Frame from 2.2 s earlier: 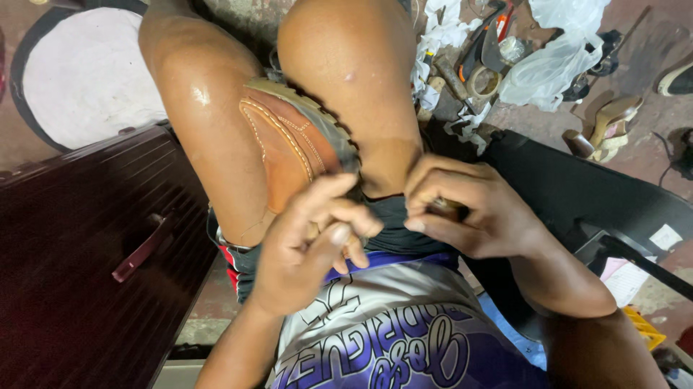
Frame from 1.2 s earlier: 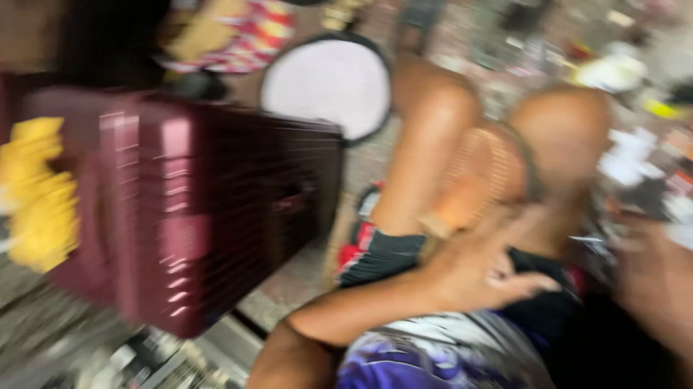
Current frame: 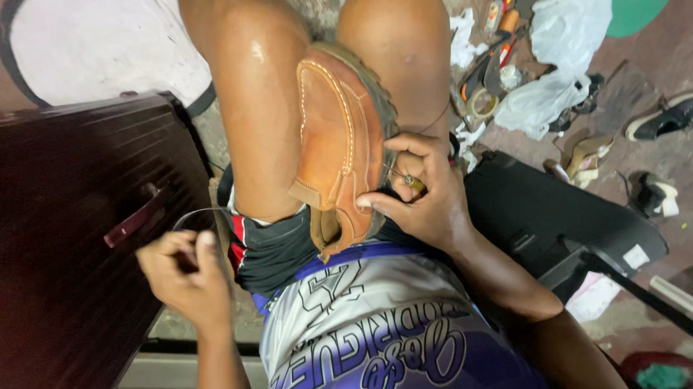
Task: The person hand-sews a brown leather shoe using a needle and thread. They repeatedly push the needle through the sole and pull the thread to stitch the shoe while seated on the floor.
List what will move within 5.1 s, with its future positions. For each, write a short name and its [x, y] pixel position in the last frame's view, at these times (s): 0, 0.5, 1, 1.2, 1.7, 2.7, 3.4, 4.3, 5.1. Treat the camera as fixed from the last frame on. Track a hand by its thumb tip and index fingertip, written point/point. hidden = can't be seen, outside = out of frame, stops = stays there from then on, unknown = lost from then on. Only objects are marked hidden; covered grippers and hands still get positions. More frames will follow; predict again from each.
brown leather shoe: [341, 151] [332, 144] [326, 142] [328, 141] [325, 133] [335, 152] [336, 150] [336, 139] [356, 141]
sewing awl with yellowish handle: [413, 183] [409, 179] [415, 170] [398, 178] [388, 175] hidden [394, 162] [410, 165] [441, 166]
thin sewing thread: [200, 212] [392, 170] [396, 166] [438, 129] [418, 109] [415, 143] [435, 130] hidden [299, 217]
left hand: [210, 237]/[203, 244] [330, 208]/[333, 200] [319, 209]/[313, 219] [328, 210]/[332, 186] [339, 202]/[344, 189] [332, 203]/[339, 180] [341, 202]/[341, 176] [259, 232]/[274, 238] [289, 222]/[278, 215]
right hand: [360, 200]/[394, 147] [358, 200]/[386, 135] [376, 196]/[403, 131] [391, 190]/[407, 177] [353, 166]/[372, 168] [454, 152]/[441, 133] [412, 182]/[396, 157] [390, 162]/[399, 159] [416, 169]/[413, 159]

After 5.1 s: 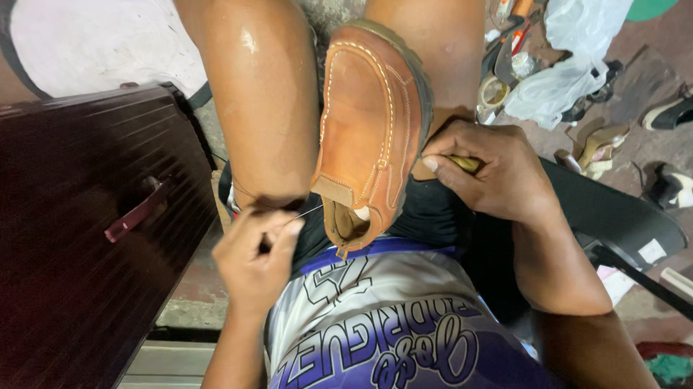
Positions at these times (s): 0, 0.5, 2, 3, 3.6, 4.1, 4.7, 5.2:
brown leather shoe: [370, 135] [342, 138] [336, 139] [351, 104] [348, 101] [357, 121] [352, 139] [341, 178]
sewing awl with yellowish handle: [459, 162] [405, 159] [402, 152] hidden [484, 178] hidden hidden [431, 199]
thin sewing thread: [310, 212] [262, 184] [261, 174] [443, 169] [451, 180] [408, 189] [410, 206] [406, 182]
left hand: [299, 216]/[289, 209] [329, 195]/[339, 218] [338, 198]/[341, 211] [434, 172]/[428, 159] [410, 186]/[415, 118] [433, 209]/[410, 130] [423, 220]/[399, 144] [318, 240]/[287, 215]
right hand: [432, 165]/[430, 155] [407, 169]/[411, 158] [405, 166]/[426, 161] [447, 164]/[498, 159] [446, 191]/[450, 180] [578, 67]/[573, 66] [422, 203]/[414, 171] [379, 225]/[407, 153]

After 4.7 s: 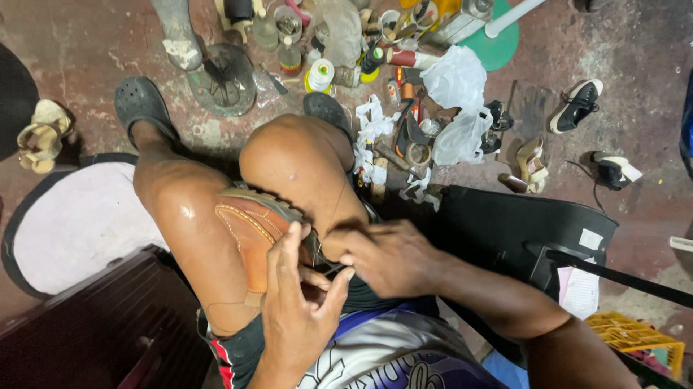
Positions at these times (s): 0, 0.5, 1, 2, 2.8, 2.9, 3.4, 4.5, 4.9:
brown leather shoe: [260, 236] [278, 263] [273, 266] [268, 232] [265, 228] [256, 229] [265, 231] [275, 240] [269, 234]
sewing awl with yellowish handle: hidden [348, 253] [333, 253] [347, 234] [329, 221] [301, 242] [307, 245] [312, 233] [305, 228]
thin sewing thread: [334, 266] [332, 247] [342, 198] [323, 235] [313, 181] [316, 187] [319, 189] [334, 194] [329, 181]
left hand: [344, 273]/[294, 226] [284, 322]/[249, 310] [207, 363]/[205, 377] [277, 280]/[281, 286] [284, 281]/[287, 264] [284, 283]/[285, 266] [287, 288]/[290, 288] [291, 280]/[280, 249] [299, 275]/[291, 255]
right hand: [349, 258]/[333, 236] [316, 290]/[314, 227] [298, 279]/[299, 226] [331, 271]/[316, 189] [303, 236]/[314, 236] [271, 252]/[289, 247] [271, 244]/[291, 241] [335, 241]/[311, 229] [329, 236]/[310, 225]

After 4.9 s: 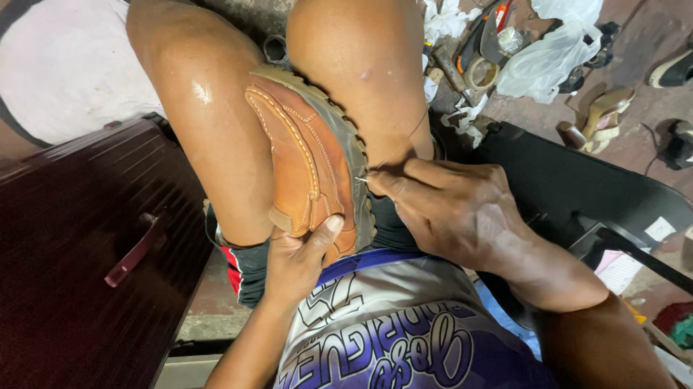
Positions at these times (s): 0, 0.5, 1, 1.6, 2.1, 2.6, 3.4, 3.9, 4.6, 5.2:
brown leather shoe: [310, 164] [314, 156] [335, 162] [335, 160] [319, 162] [312, 170] [316, 164] [306, 171] [309, 146] [298, 137]
sewing awl with yellowish handle: [367, 179] [397, 178] [424, 177] [427, 176] [370, 182] [378, 177] [391, 170] [465, 153] hidden hidden
thin sewing thread: [417, 124] [289, 206] [196, 265] [278, 253] [243, 225] [288, 208] [371, 175] [392, 163] [375, 190] [373, 187]
left hand: [335, 221]/[330, 195] [338, 217]/[338, 197] [126, 305]/[119, 296] [259, 275]/[249, 269] [314, 224]/[326, 242] [320, 226]/[323, 231] [319, 220]/[323, 231] [274, 252]/[275, 235] [360, 203]/[353, 171] [398, 211]/[367, 134]
right hand: [395, 197]/[376, 178] [358, 171]/[377, 170] [400, 181]/[398, 173] [395, 175]/[397, 171] [381, 189]/[376, 181] [384, 190]/[391, 183] [375, 191]/[426, 160] [423, 151]/[473, 147] [374, 210]/[393, 163] [394, 176]/[394, 172]

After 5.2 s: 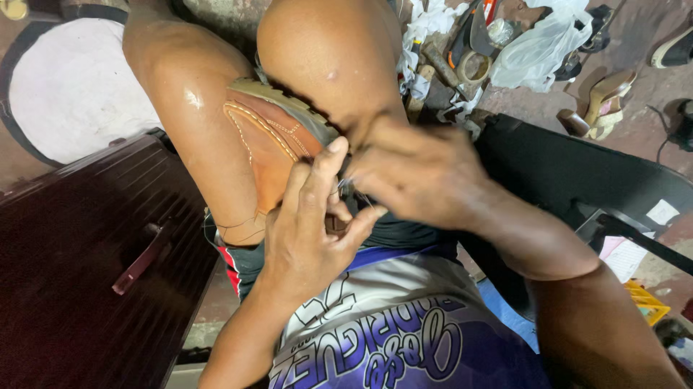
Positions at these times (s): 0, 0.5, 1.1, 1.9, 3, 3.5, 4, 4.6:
brown leather shoe: [276, 146] [281, 151] [296, 180] [304, 175] [296, 169] [295, 164] [311, 177] [301, 184]
sewing awl with yellowish handle: hidden hidden [391, 196] [370, 189] [380, 181] [345, 189] [349, 193] hidden
thin sewing thread: [352, 189] [362, 193] [353, 179] [348, 179] [387, 142] [327, 82] [340, 99] [389, 153]
left hand: [377, 211]/[334, 138] [381, 214]/[329, 134] [276, 251]/[248, 230] [297, 264]/[284, 242] [305, 238]/[305, 219] [308, 225]/[317, 220] [319, 241]/[323, 247] [318, 229]/[304, 185]
right hand: [374, 177]/[375, 173] [539, 93]/[523, 78] [358, 224]/[358, 158] [327, 214]/[340, 154] [372, 188]/[379, 180] [306, 183]/[329, 184] [313, 180]/[334, 183] [543, 81]/[509, 91]

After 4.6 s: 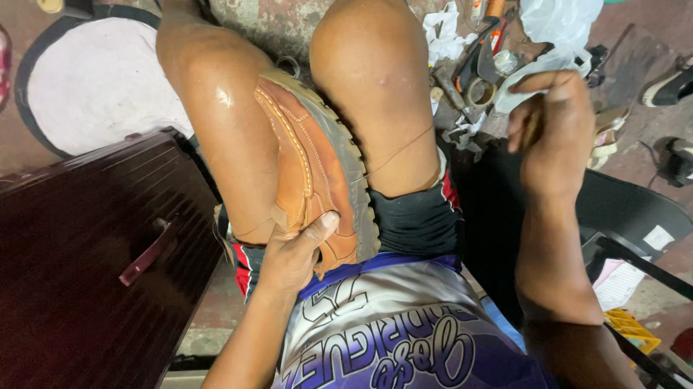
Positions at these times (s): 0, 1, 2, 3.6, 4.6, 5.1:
brown leather shoe: [316, 178] [318, 168] [312, 171] [316, 169] [309, 163] [289, 181]
sewing awl with yellowish handle: hidden [364, 167] [405, 176] [392, 149] [359, 159] [368, 177]
thin sewing thread: [406, 148] [408, 125] [220, 254] [249, 225] [241, 223] [354, 180]
left hand: [332, 220]/[320, 178] [337, 214]/[324, 175] [195, 253]/[218, 257] [320, 227]/[323, 235] [312, 228]/[311, 242] unknown
right hand: [558, 81]/[524, 91] [394, 182]/[372, 160] [377, 176]/[382, 153] [374, 171]/[384, 155] [358, 166]/[372, 157] [354, 195]/[400, 171]

